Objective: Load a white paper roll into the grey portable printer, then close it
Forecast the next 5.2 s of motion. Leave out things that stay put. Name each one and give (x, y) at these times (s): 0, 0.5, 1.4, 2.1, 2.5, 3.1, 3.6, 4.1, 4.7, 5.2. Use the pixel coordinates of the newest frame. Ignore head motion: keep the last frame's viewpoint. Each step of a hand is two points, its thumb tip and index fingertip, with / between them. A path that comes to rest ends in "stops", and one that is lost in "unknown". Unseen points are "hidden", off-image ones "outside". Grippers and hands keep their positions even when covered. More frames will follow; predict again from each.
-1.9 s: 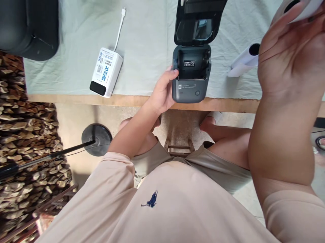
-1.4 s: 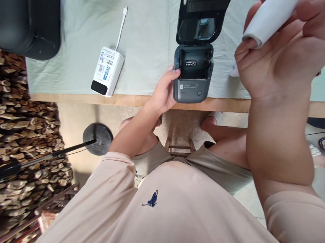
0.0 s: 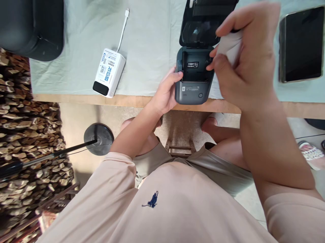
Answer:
white paper roll with small core: (230, 49) (203, 63) (191, 69) (199, 76) hidden hidden hidden hidden (194, 69) (198, 71)
left hand: (184, 67)/(189, 66) (184, 70)/(191, 64) (188, 71)/(185, 69) (188, 91)/(190, 63) (192, 86)/(185, 59) (189, 71)/(189, 63) (185, 70)/(190, 60) (173, 70)/(189, 59) (179, 67)/(189, 65) (189, 75)/(188, 72)
right hand: (215, 64)/(212, 34) (206, 67)/(201, 57) (187, 79)/(191, 89) (213, 47)/(212, 26) (201, 80)/(199, 69) (191, 85)/(202, 44) (193, 83)/(202, 47) unknown

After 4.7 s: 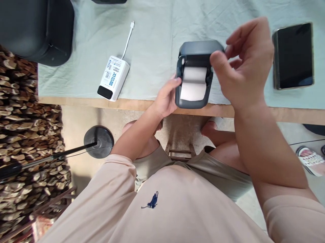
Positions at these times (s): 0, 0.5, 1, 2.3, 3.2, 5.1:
grey portable printer: (196, 78) (196, 81) (194, 81) (177, 66) (188, 73) (193, 77)
white paper roll with small core: (194, 76) (197, 77) (202, 72) (219, 53) stops
white paper roll with wide black core: (252, 66) (252, 66) (252, 66) (252, 66) (263, 35) (195, 77)
left hand: (180, 74)/(189, 72) (189, 81)/(189, 78) (185, 78)/(189, 76) (155, 66)/(171, 58) (174, 70)/(181, 62) (186, 93)/(188, 65)
right hand: (205, 58)/(224, 51) (198, 77)/(202, 72) (206, 81)/(203, 60) (233, 77)/(266, 51) (265, 41)/outside (212, 36)/outside

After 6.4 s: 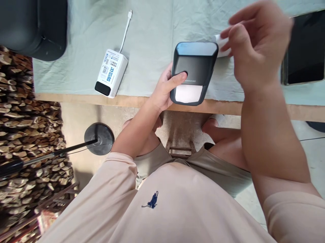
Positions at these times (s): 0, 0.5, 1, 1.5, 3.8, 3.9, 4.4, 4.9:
white paper roll with small core: (223, 45) (223, 45) (223, 45) (223, 45) (223, 45) (223, 45) (217, 49) hidden
left hand: (187, 66)/(188, 65) (184, 66)/(185, 62) (170, 64)/(184, 60) (170, 61)/(184, 57) (179, 65)/(191, 58) (180, 64)/(190, 59) (181, 65)/(184, 67) (182, 65)/(189, 60)
right hand: (224, 36)/(225, 31) (223, 60)/(225, 36) (193, 86)/(194, 43) (200, 81)/(200, 42) unknown

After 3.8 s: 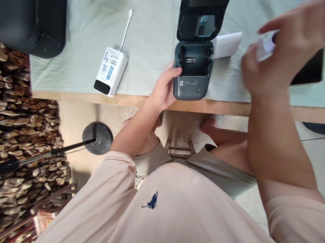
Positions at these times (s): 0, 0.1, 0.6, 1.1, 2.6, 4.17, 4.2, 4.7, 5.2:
white paper roll with small core: (226, 46) (226, 46) (218, 49) hidden (190, 63) hidden hidden hidden hidden
left hand: (179, 64)/(191, 58) (180, 64)/(191, 59) (181, 65)/(184, 66) (182, 65)/(189, 60) (182, 62)/(187, 62) (193, 92)/(186, 59) (193, 91)/(186, 59) (188, 65)/(194, 58) (177, 62)/(189, 50)

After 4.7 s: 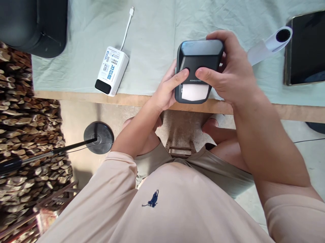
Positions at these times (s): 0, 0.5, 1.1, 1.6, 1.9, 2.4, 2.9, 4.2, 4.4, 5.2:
grey portable printer: (197, 72) (196, 71) (197, 69) (198, 72) (198, 74) (194, 71) (191, 66) (193, 66) stops
white paper roll with small core: hidden hidden (196, 69) (201, 67) (203, 72) (223, 50) (237, 61) (229, 70) stops
white paper roll with wide black core: (270, 45) (270, 45) (270, 45) (270, 45) (270, 45) (270, 45) (270, 45) (269, 45) (288, 31) (303, 13)
left hand: (190, 64)/(196, 56) (179, 62)/(190, 49) (177, 57)/(192, 52) (190, 65)/(192, 60) (192, 68)/(195, 63) (184, 63)/(189, 61) (170, 58)/(191, 60) (180, 58)/(189, 57) (178, 58)/(189, 55) (180, 59)/(191, 54)

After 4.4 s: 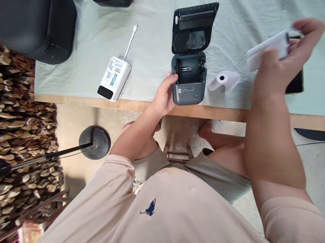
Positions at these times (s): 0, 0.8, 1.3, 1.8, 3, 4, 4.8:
grey portable printer: (189, 78) (190, 78) (190, 80) (193, 82) stops
white paper roll with wide black core: (268, 51) (279, 39) (199, 73) (197, 76) (197, 85) hidden hidden
left hand: (176, 70)/(186, 67) (178, 71)/(188, 66) (182, 73)/(185, 72) (185, 76)/(187, 73) (194, 98)/(190, 73) (190, 80)/(188, 71) (172, 68)/(187, 67)
right hand: (258, 57)/(280, 29) (274, 44)/(271, 29) (195, 81)/(191, 70) (197, 82)/(193, 79) (218, 70)/(236, 9) (196, 93)/(196, 59) (200, 93)/(201, 58)

